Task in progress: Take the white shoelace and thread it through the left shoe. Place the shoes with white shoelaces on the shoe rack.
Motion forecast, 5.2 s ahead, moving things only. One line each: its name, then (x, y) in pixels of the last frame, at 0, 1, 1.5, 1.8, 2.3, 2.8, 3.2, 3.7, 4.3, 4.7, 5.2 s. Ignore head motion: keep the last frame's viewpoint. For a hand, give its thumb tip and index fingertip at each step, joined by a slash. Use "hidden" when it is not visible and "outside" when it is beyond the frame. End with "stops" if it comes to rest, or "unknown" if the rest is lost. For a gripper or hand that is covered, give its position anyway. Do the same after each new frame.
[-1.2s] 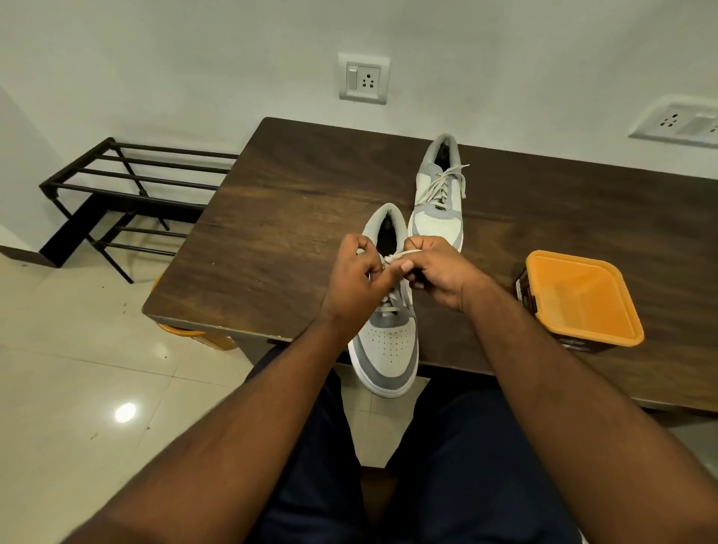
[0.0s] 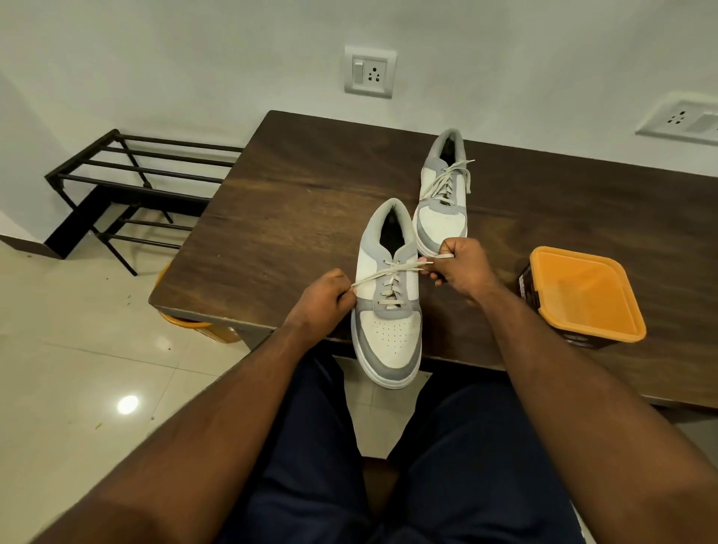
white and grey sneaker: (388, 295) (391, 284) (388, 200) (391, 193) (385, 225) (349, 221) (354, 180) (362, 168) (407, 208) (407, 218) (404, 220)
white and grey sneaker: (442, 194) (442, 194) (442, 194) (441, 193) (433, 230) (404, 251) (366, 246) (346, 222) (359, 218) (344, 212) (322, 209)
white shoelace: (394, 273) (395, 261) (392, 185) (395, 178) (387, 205) (352, 207) (346, 168) (359, 152) (412, 175) (413, 180) (416, 183)
left hand: (352, 290)/(344, 303) (383, 287)/(367, 259) (378, 203)/(370, 186) (380, 193)/(373, 178) (370, 222)/(367, 205) (407, 283)/(347, 224) (322, 208)/(319, 167) (315, 207)/(308, 157) (339, 207)/(348, 205) (394, 193)/(398, 163) (486, 300)/(486, 267)
right hand: (421, 263)/(446, 264) (404, 286)/(415, 262) (396, 199)/(405, 189) (421, 191)/(448, 173) (411, 244)/(442, 206) (413, 274)/(415, 249) (426, 196)/(422, 182) (373, 194)/(383, 176) (377, 222)/(374, 207) (440, 231)/(442, 207) (539, 318)/(536, 262)

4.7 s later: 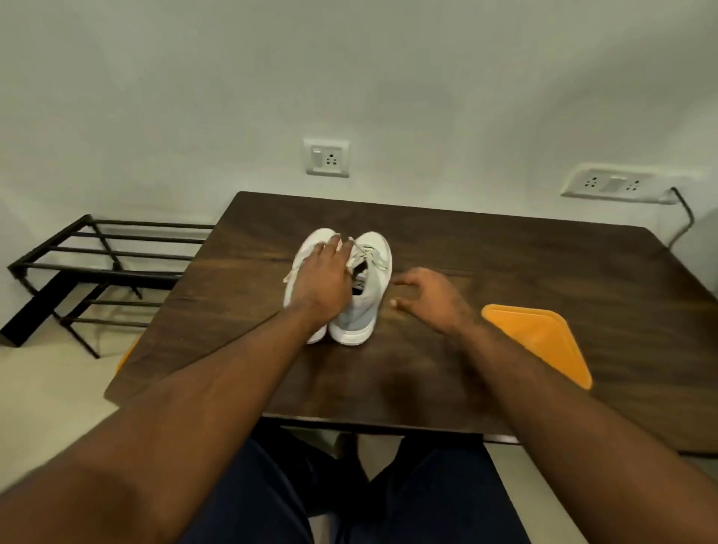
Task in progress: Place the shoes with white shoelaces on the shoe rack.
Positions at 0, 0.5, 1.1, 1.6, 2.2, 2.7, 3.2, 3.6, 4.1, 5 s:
white and grey sneaker: (365, 287) (362, 288) (362, 288) (362, 288) (357, 283) (357, 283) (359, 271) (289, 294) (75, 255) (171, 237)
white and grey sneaker: (310, 280) (289, 278) (289, 278) (289, 278) (314, 282) (316, 287) (319, 296) (253, 337) (87, 301) (167, 269)
white shoelace: (365, 254) (368, 256) hidden hidden (360, 254) (356, 253) (356, 241) (280, 244) (44, 195) (155, 213)
dark tub with orange top: (538, 344) (530, 344) (471, 219) (464, 209) (462, 211) (462, 211) (462, 211) (462, 211) (462, 211) hidden
left hand: (346, 269)/(348, 242) (445, 361)/(442, 327) (414, 244)/(416, 227) (418, 249)/(407, 235) (323, 286)/(321, 270) (306, 320)/(308, 305) (308, 302)/(310, 300) (221, 307)/(220, 312) outside (103, 258)/(118, 254)
right hand: (390, 302)/(391, 279) (493, 376)/(484, 321) (453, 231)/(438, 217) (441, 223)/(430, 202) (348, 294)/(355, 274) (343, 322)/(344, 303) (331, 302)/(339, 303) (260, 303)/(268, 305) outside/(24, 254) (144, 253)/(142, 254)

